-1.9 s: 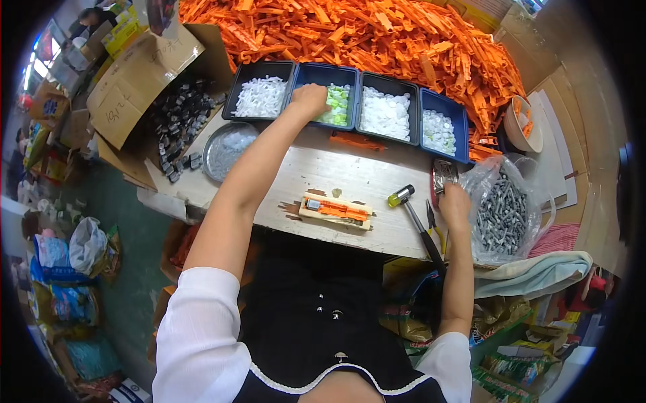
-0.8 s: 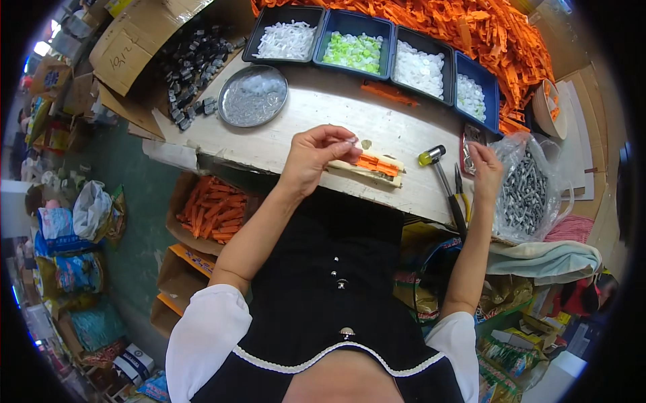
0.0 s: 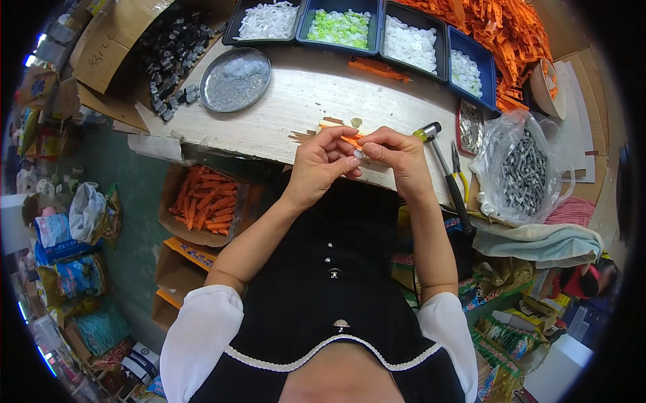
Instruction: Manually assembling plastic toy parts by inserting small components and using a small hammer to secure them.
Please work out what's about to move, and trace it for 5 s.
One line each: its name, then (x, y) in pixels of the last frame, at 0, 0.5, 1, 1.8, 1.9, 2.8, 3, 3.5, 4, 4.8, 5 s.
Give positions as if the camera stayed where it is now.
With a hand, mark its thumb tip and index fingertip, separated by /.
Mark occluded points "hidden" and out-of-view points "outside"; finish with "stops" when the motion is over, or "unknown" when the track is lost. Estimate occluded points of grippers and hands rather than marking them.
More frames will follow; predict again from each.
small white plastic gear: (358, 154) (348, 143) (351, 139) (342, 134) (343, 137) hidden hidden hidden hidden hidden hidden
small white plastic gear: hidden hidden hidden hidden hidden hidden hidden (411, 48) (363, 154) (356, 144) (358, 139)
left hand: (357, 160)/(357, 133) (349, 149)/(354, 131) (350, 144)/(355, 135) (339, 134)/(341, 127) (340, 134)/(340, 129) (412, 45)/(407, 38) (403, 48)/(402, 48) (411, 55)/(412, 52) (360, 159)/(367, 148) (348, 143)/(356, 141) (349, 139)/(356, 137)
right hand: (366, 148)/(361, 144) (364, 146)/(365, 139) (358, 141)/(361, 137) (354, 138)/(352, 133) (354, 137)/(352, 132) (408, 149)/(414, 147) (416, 155)/(422, 152) (421, 143)/(423, 144) (382, 134)/(377, 140) (369, 143)/(370, 138) (365, 146)/(366, 140)

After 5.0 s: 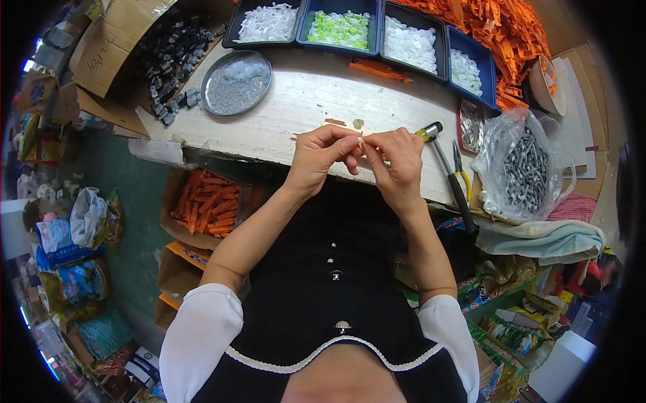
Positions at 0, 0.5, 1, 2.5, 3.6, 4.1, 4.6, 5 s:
small white plastic gear: (360, 140) (348, 137) hidden hidden hidden hidden hidden hidden
small white plastic gear: hidden hidden hidden (391, 113) (356, 160) (352, 146) (351, 139) hidden
thin metal axle pin: hidden hidden hidden (450, 125) (355, 150) hidden hidden hidden
left hand: (351, 140)/(358, 138) (346, 149)/(349, 130) (351, 148)/(352, 135) (387, 115)/(389, 106) (350, 164)/(353, 156) (348, 154)/(351, 147) (348, 142)/(350, 136) (352, 146)/(352, 142)
right hand: (368, 147)/(369, 141) (362, 147)/(362, 143) (375, 145)/(372, 136) (453, 123)/(452, 120) (360, 143)/(358, 151) (371, 150)/(372, 144) (375, 147)/(377, 143) (366, 146)/(369, 143)

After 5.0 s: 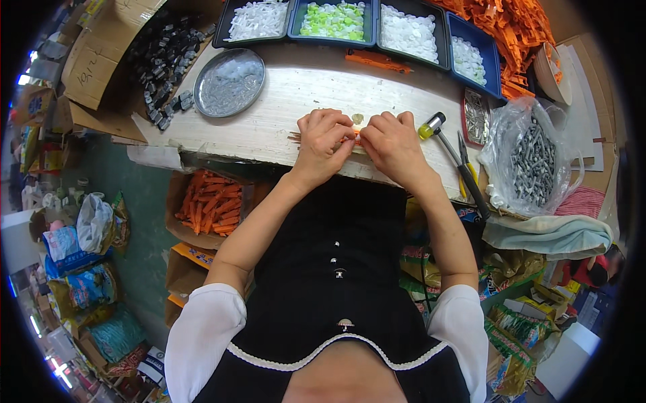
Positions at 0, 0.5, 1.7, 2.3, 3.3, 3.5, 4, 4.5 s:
grey plastic cylinder piece: hidden hidden hidden hidden hidden hidden (534, 146) (390, 125)
small white plastic plunger: hidden hidden hidden hidden (216, 74) (222, 71) (221, 74) (301, 104)
left hand: (352, 142)/(351, 138) (350, 141)/(350, 136) (356, 141)/(355, 137) (260, 32)/(254, 28) (216, 81)/(215, 73) (222, 80)/(221, 75) (220, 81)/(220, 78) (288, 107)/(290, 99)
right hand: (366, 141)/(368, 138) (366, 139)/(369, 137) (518, 148)/(525, 140) (512, 151)/(517, 145) (515, 153)/(518, 147) (514, 153)/(516, 147) (544, 144)/(541, 144) (397, 127)/(393, 127)

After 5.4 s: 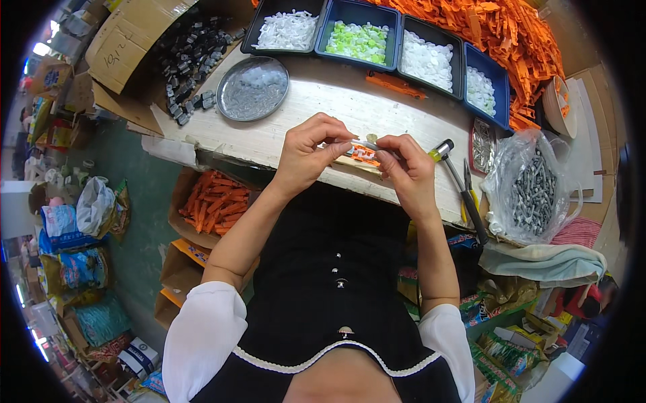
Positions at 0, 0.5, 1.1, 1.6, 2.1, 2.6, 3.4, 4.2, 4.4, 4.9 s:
grey plastic cylinder piece: (371, 147) (362, 155) (401, 160) (393, 160) (390, 160) (388, 162) (387, 162) (388, 162) (385, 162) (383, 167)
small white plastic plunger: (355, 142) (351, 155) (384, 156) (377, 157) (375, 156) (375, 157) (376, 159) (377, 158) hidden hidden
left hand: (349, 146)/(351, 139) (349, 147)/(353, 144) (363, 145)/(361, 140) (368, 162)/(370, 149) (368, 162)/(369, 148) (369, 163)/(368, 156) (369, 164)/(371, 158) (370, 162)/(373, 158) (366, 163)/(371, 159) (360, 165)/(368, 158)
right hand: (379, 153)/(379, 146) (385, 166)/(377, 153) (413, 166)/(410, 155) (406, 166)/(404, 156) (404, 166)/(401, 157) (403, 169)/(400, 160) (402, 168)/(399, 160) (395, 165)/(404, 165) (388, 165)/(397, 163) (460, 83)/(465, 86)

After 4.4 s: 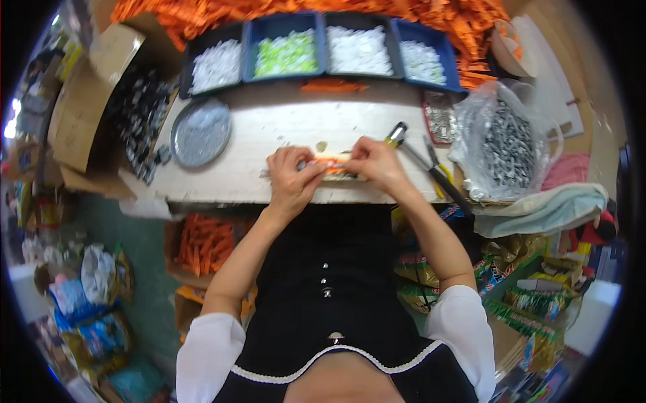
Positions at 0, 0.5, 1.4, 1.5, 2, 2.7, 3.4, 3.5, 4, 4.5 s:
small mallet with yellow tip and black handle: (430, 168) (430, 168) (430, 168) (430, 168) (430, 168) (423, 169) (394, 188) (395, 191) (384, 190) (375, 161)
orange plastic cover shell: hidden hidden (342, 154) (335, 158) (312, 161) (330, 160) (330, 161) (330, 160) (322, 160) (324, 161)
left hand: (322, 172)/(324, 167) (317, 176)/(321, 167) (312, 179)/(303, 150) (309, 181)/(299, 151) (299, 173)/(293, 144) (292, 173)/(322, 167) (292, 172)/(324, 169) (292, 171)/(324, 168) (298, 166)/(315, 138) (295, 170)/(303, 147)
right hand: (345, 167)/(354, 162) (396, 62)/(403, 63) (355, 166)/(352, 145) (346, 169)/(341, 148) (323, 172)/(313, 154) (411, 161)/(411, 148) (371, 177)/(378, 177) (370, 177)/(379, 177) (359, 173)/(361, 170) (346, 143)/(354, 147)

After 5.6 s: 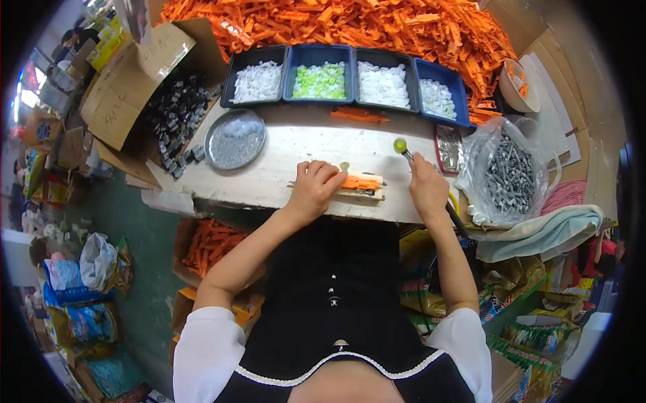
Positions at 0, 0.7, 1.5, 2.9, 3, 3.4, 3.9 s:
orange plastic toy housing: (351, 185) (371, 130) (362, 128) stops
orange plastic cover shell: (353, 181) (372, 126) (362, 124) stops
orange plastic toy housing: hidden hidden hidden (374, 184) (367, 182) (342, 181) (336, 183)
left hand: (332, 183)/(343, 171) (351, 131)/(354, 128) (200, 175)/(198, 169) (210, 164)/(201, 158) (213, 168)/(203, 163) (213, 172)/(204, 166) (207, 172)/(201, 168)
right hand: (408, 163)/(408, 159) (403, 127)/(403, 120) (316, 19)/(318, 17) (339, 184)/(336, 177) (332, 187)/(329, 180) (347, 180)/(339, 171) (342, 195)/(328, 176)

